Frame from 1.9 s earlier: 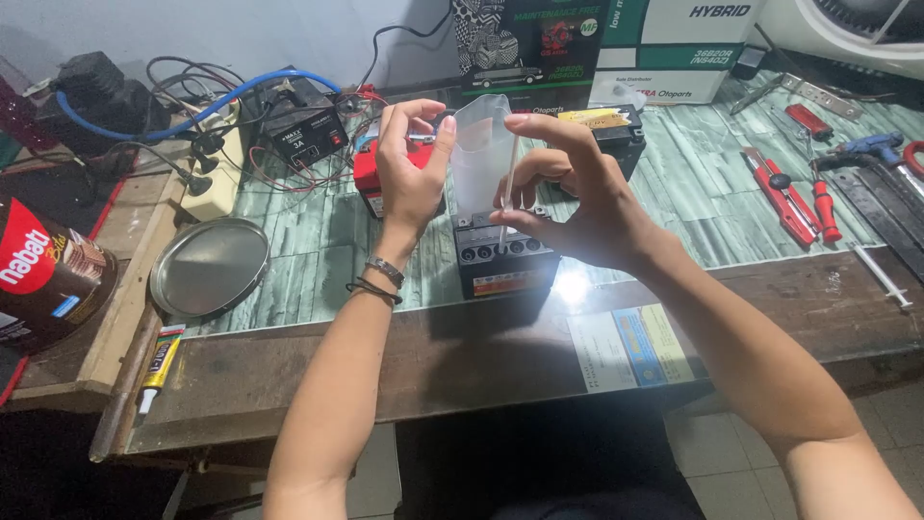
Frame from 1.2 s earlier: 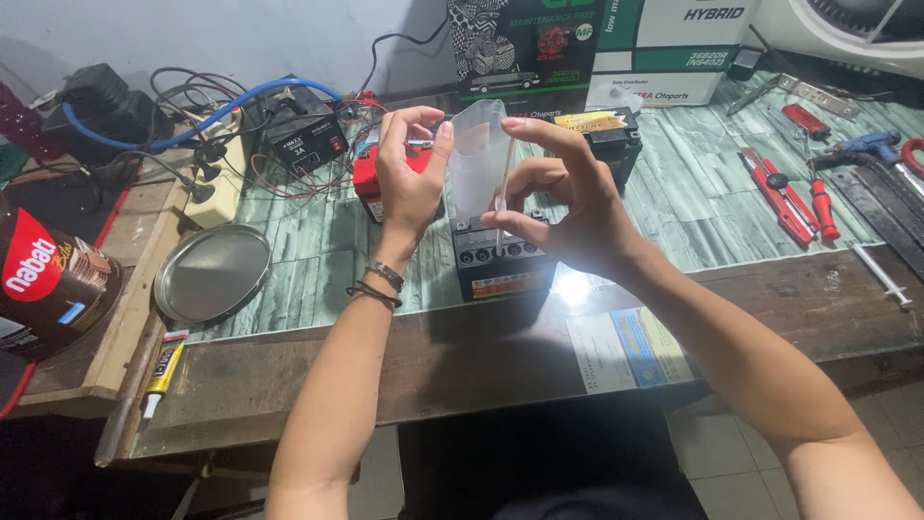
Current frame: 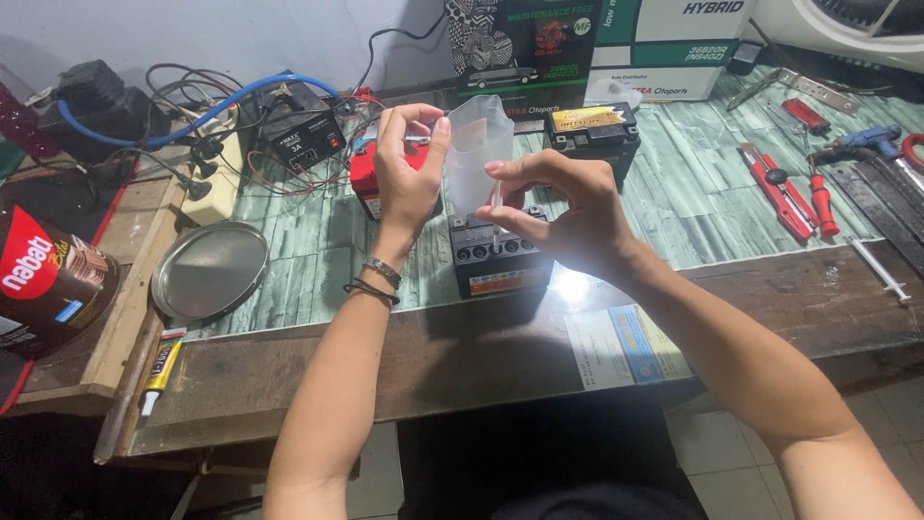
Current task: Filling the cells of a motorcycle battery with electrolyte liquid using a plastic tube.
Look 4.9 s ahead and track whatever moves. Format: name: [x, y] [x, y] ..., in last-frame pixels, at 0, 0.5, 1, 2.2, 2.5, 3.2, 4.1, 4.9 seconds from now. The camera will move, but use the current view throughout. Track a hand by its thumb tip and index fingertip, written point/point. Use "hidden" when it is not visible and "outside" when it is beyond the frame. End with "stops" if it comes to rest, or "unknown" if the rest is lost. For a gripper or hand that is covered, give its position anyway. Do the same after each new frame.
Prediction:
thin clear plastic syringe: [497, 211] [497, 219] [566, 133] hidden hidden [475, 133] [474, 125] [477, 113]
left hand: [443, 118]/[439, 114] [443, 118]/[439, 114] [441, 121]/[442, 122] [443, 120]/[442, 113] [490, 138]/[469, 110] [481, 138]/[468, 137] [480, 144]/[471, 150] [485, 138]/[472, 150]
right hand: [492, 213]/[487, 172] [488, 209]/[487, 198] [571, 101]/[605, 80] [473, 115]/[476, 115] [470, 132]/[482, 122] [457, 133]/[476, 122] [462, 103]/[472, 81] [463, 73]/[472, 47]

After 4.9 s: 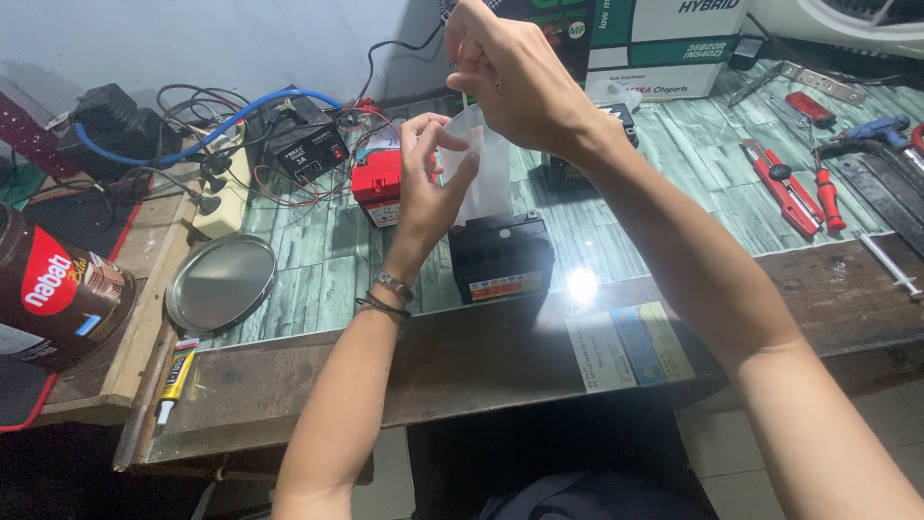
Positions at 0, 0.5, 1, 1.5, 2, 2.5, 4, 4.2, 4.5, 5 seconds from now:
thin clear plastic syringe: [469, 121] [475, 115] [457, 114] [457, 118] [459, 113] [463, 108] hidden [564, 52] [622, 73] [607, 109]
left hand: [479, 145]/[467, 157] [483, 150]/[470, 150] [472, 140]/[466, 145] [470, 137]/[463, 142] [469, 138]/[458, 127] [464, 138]/[461, 136] [439, 132]/[444, 125] stops
right hand: [454, 82]/[460, 58] [463, 66]/[468, 57] [452, 112]/[443, 17] [455, 144]/[442, 46] [459, 134]/[443, 39] [461, 133]/[448, 31] unknown

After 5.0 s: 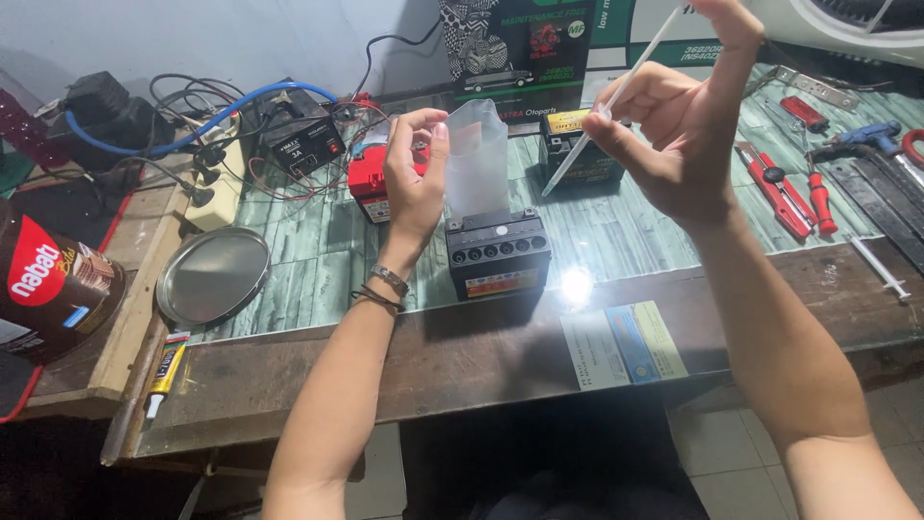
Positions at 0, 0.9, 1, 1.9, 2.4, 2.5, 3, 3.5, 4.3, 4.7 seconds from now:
thin clear plastic syringe: [606, 107] [565, 141] [564, 141] [530, 187] [528, 193] [528, 194] [528, 199] [527, 208] [542, 179] [526, 71]
right hand: [577, 124]/[682, 10] [543, 168]/[606, 57] [541, 167]/[606, 58] [522, 216]/[544, 127] [521, 215]/[540, 135] [521, 216]/[539, 138] [526, 202]/[528, 152] [527, 203]/[531, 178] [542, 164]/[566, 135] [529, 44]/[556, 28]

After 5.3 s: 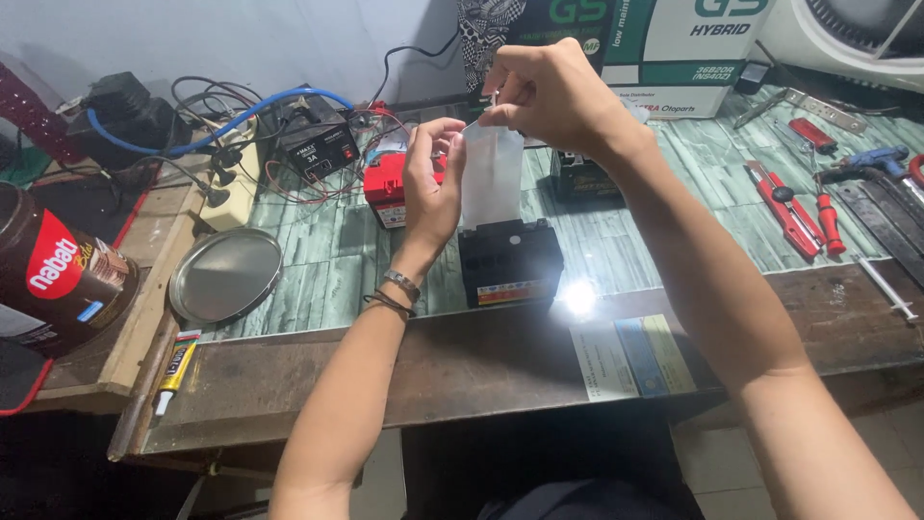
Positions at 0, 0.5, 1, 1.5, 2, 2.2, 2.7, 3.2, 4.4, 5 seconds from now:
thin clear plastic syringe: [494, 116] hidden hidden hidden hidden [482, 144] [487, 142] [492, 138] [495, 126] [490, 139]
left hand: [458, 137]/[463, 129] [459, 137]/[471, 135] [498, 153]/[484, 137] [496, 152]/[487, 144] [499, 162]/[484, 163] [499, 159]/[482, 160] [497, 161]/[486, 160] [499, 159]/[489, 158] [507, 160]/[493, 150] [498, 157]/[490, 154]
right hand: [482, 126]/[497, 100] [492, 128]/[496, 130] [489, 131]/[490, 136] [486, 146]/[491, 140] [467, 153]/[485, 141] [465, 150]/[487, 137] [485, 133]/[485, 114] [477, 116]/[481, 90] [490, 82]/[491, 68] [485, 151]/[486, 57]

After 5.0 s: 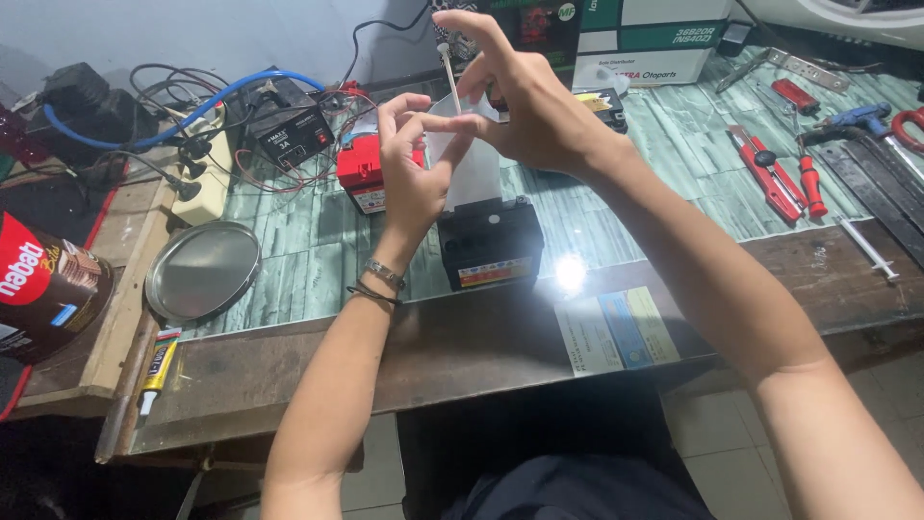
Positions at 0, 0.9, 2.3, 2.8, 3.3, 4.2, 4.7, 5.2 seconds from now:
thin clear plastic syringe: [459, 113] [468, 116] [529, 83] [504, 123] [479, 168] [475, 183] [476, 191] [477, 198]
left hand: [470, 131]/[462, 128] [476, 128]/[466, 121] [416, 106]/[433, 106] [435, 115]/[434, 106] stops
right hand: [455, 126]/[446, 24] [455, 130]/[471, 49] [513, 95]/outside [486, 164]/[522, 35] [475, 200]/[476, 87] [470, 215]/[468, 125] [469, 213]/[469, 146] [464, 214]/[477, 172]

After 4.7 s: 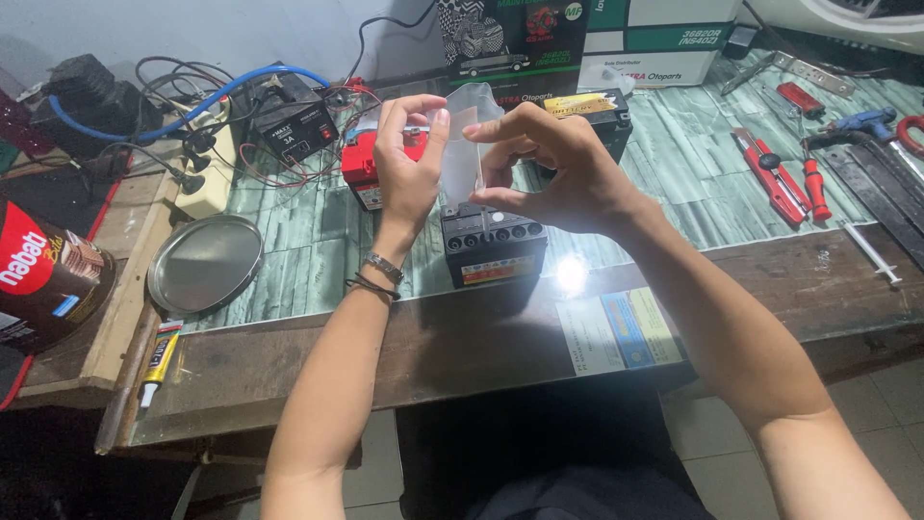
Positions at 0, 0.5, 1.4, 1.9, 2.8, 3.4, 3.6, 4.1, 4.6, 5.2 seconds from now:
thin clear plastic syringe: [481, 188] [481, 195] [483, 202] [521, 48] hidden hidden hidden [459, 119] [466, 117] [472, 112]
left hand: [441, 114]/[444, 107] [442, 114]/[444, 108] [443, 113]/[446, 109] [430, 107]/[436, 99] [462, 121]/[444, 101] [477, 131]/[463, 116] [473, 126]/[462, 108] [476, 134]/[460, 139] [476, 132]/[468, 136] [478, 132]/[468, 138]
right hand: [474, 210]/[475, 143] [468, 210]/[482, 169] [469, 200]/[477, 173] [519, 21]/[548, 1] [435, 106]/[460, 91] [462, 117]/[473, 114] [465, 121]/[474, 114] [441, 126]/[457, 99] [474, 95]/[457, 76] [462, 78]/[453, 48]

